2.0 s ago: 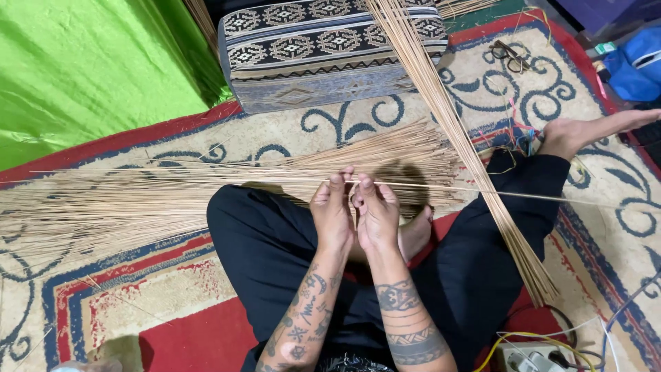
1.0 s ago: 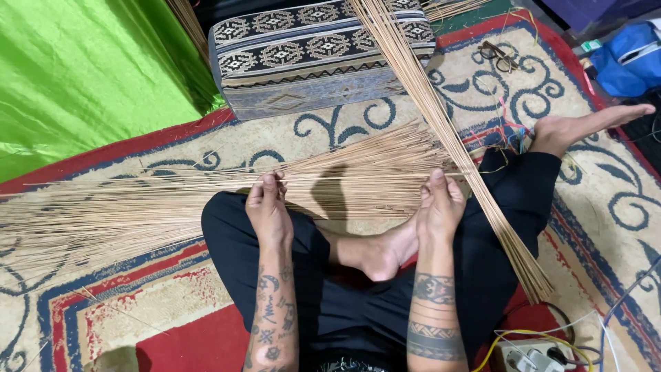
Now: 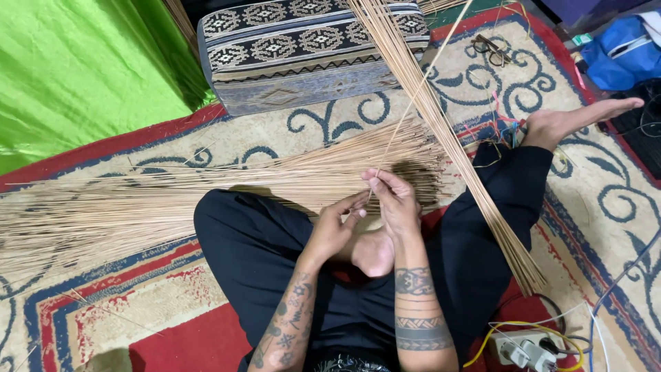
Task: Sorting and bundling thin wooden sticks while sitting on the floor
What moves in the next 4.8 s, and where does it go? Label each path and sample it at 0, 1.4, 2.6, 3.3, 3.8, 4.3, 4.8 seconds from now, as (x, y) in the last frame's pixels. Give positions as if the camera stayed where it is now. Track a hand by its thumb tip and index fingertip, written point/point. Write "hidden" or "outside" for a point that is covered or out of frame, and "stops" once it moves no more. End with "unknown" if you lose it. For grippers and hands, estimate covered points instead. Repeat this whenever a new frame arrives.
thin wooden stick: (415, 95) (400, 105) (316, 114) (423, 111) (436, 109) hidden hidden
left hand: (368, 212)/(372, 193) (399, 263)/(397, 256) (350, 142)/(346, 135) (385, 173)/(387, 171) (310, 187)/(307, 177) (315, 194)/(316, 190) (320, 196)/(320, 197)
right hand: (372, 180)/(371, 169) (405, 174)/(399, 166) (391, 205)/(383, 197) (444, 176)/(438, 168) (460, 138)/(458, 134) (457, 141)/(454, 139) (457, 144)/(454, 140)

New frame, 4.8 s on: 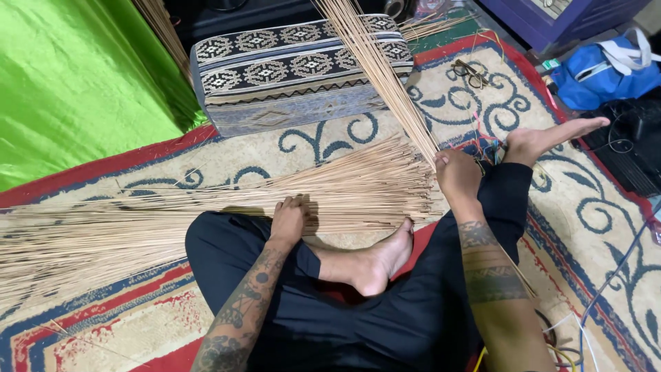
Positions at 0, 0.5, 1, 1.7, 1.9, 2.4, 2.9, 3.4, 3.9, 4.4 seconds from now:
thin wooden stick: hidden hidden (255, 193) (253, 201) (254, 194) (241, 199) (225, 206) (235, 205) (268, 205) (268, 211)
left hand: (308, 214)/(308, 216) (290, 205)/(298, 193) (276, 199)/(285, 193) (293, 197)/(294, 188) (293, 197)/(295, 189) (299, 200)/(298, 192) (299, 205)/(298, 198) (300, 207)/(300, 205) stops
right hand: (439, 161)/(436, 157) (356, 217)/(351, 210) (381, 180)/(381, 167) (385, 173)/(387, 175) (382, 173)/(382, 168) (371, 172)/(372, 173) (368, 187)/(365, 191) (393, 188)/(387, 198) (395, 188)/(390, 184) (384, 191)/(382, 186)

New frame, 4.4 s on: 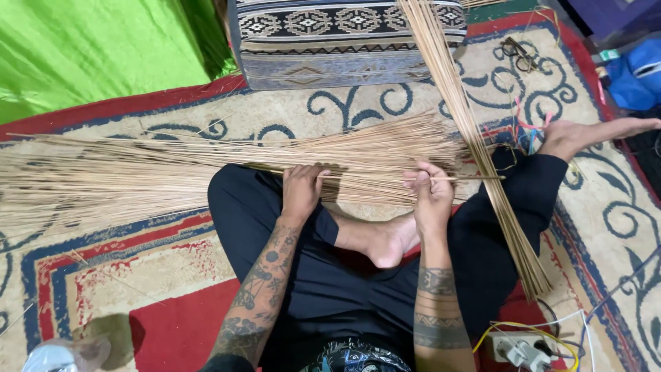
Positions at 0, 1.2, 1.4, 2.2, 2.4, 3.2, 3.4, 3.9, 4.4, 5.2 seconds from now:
thin wooden stick: (299, 176) (372, 177) (377, 177) (376, 178) (389, 181) (426, 176) (451, 183) (458, 183) (414, 184) (482, 204)
left hand: (327, 174)/(326, 174) (325, 180)/(325, 174) (326, 179)/(326, 175) (329, 184)/(325, 176) (323, 184)/(323, 177) (343, 186)/(347, 181) (360, 186)/(369, 179) (362, 193)/(371, 186) (352, 186)/(364, 177) (358, 181)/(355, 164)
right hand: (423, 170)/(420, 165) (427, 168)/(424, 165) (436, 168)/(436, 163) (420, 173)/(416, 170) (429, 171)/(426, 182) (465, 169)/(463, 170) (421, 180)/(415, 179) (425, 180)/(424, 166) (413, 185)/(417, 170) (409, 179)/(402, 170)

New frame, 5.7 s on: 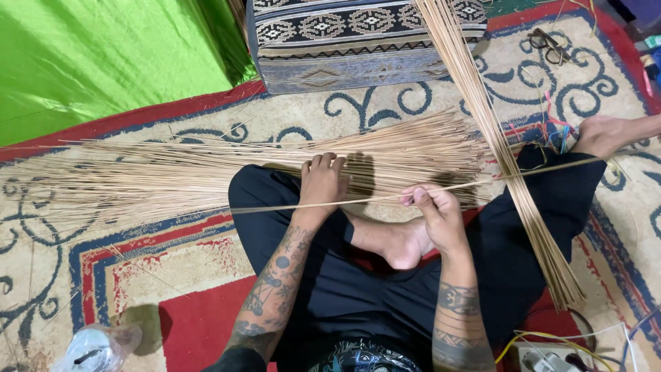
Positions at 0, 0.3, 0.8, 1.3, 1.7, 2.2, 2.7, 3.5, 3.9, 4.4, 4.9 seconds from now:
thin wooden stick: (423, 192) (415, 193) (477, 193) (501, 199) (489, 204) (505, 234) (460, 248) (462, 271) (469, 278) (453, 212) (467, 207)
left hand: (347, 180)/(345, 162) (344, 181)/(337, 162) (350, 176)/(342, 155) (374, 157)/(370, 147) (346, 142)/(352, 137) (390, 153)/(400, 151) (371, 145)/(377, 141) (306, 130)/(361, 119) (337, 157)/(359, 153) (216, 160)/(223, 163) (224, 164)/(236, 179)
right hand: (416, 188)/(403, 192) (435, 184)/(421, 189) (448, 183)/(430, 181) (465, 173)/(454, 170) (441, 185)/(435, 177) (433, 180)/(425, 170) (404, 186)/(392, 176) (357, 218)/(358, 212) (369, 205)/(367, 203) (559, 206)/(517, 195) (595, 207)/(566, 209)

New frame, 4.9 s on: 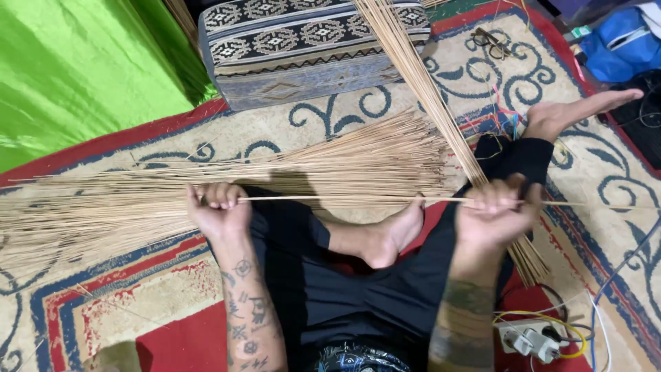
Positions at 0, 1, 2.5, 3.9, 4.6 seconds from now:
thin wooden stick: (429, 199) (375, 190) (415, 188) (373, 141) (367, 100)
left hand: (186, 184)/(201, 198) (270, 172)/(287, 199) (349, 192)/(339, 197) (354, 140)/(417, 120) (259, 163)/(250, 172)
right hand: (541, 186)/(517, 191) (386, 177)/(402, 175) (386, 167)/(382, 190) (369, 140)/(375, 156) (350, 83)/(351, 91)

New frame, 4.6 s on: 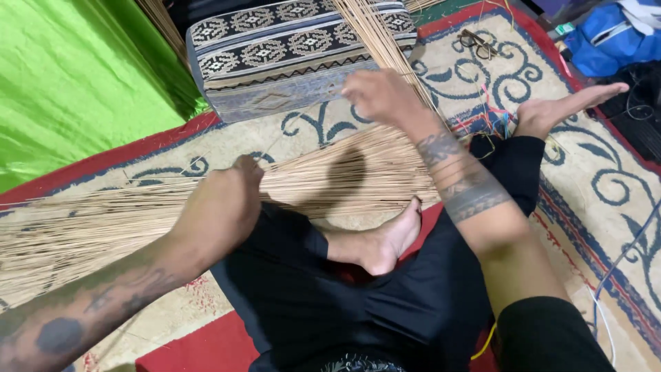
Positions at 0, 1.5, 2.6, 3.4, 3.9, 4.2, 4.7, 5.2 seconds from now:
thin wooden stick: (362, 109) (437, 113) (430, 115) (331, 205) (273, 177) (253, 198) (253, 202) (255, 192)
left hand: (256, 175)/(248, 184) (328, 208)/(330, 196) (318, 199)/(318, 198) (327, 208)/(329, 204) (286, 185)/(248, 186) (322, 190)/(325, 175) (325, 189)/(323, 175) (319, 187)/(318, 185)
right hand: (344, 93)/(346, 101) (478, 178)/(480, 169) (475, 190)/(478, 186) (373, 196)/(358, 200) (413, 165)/(414, 157) (379, 184)/(372, 177) (377, 183)/(371, 172) (381, 179)/(371, 176)

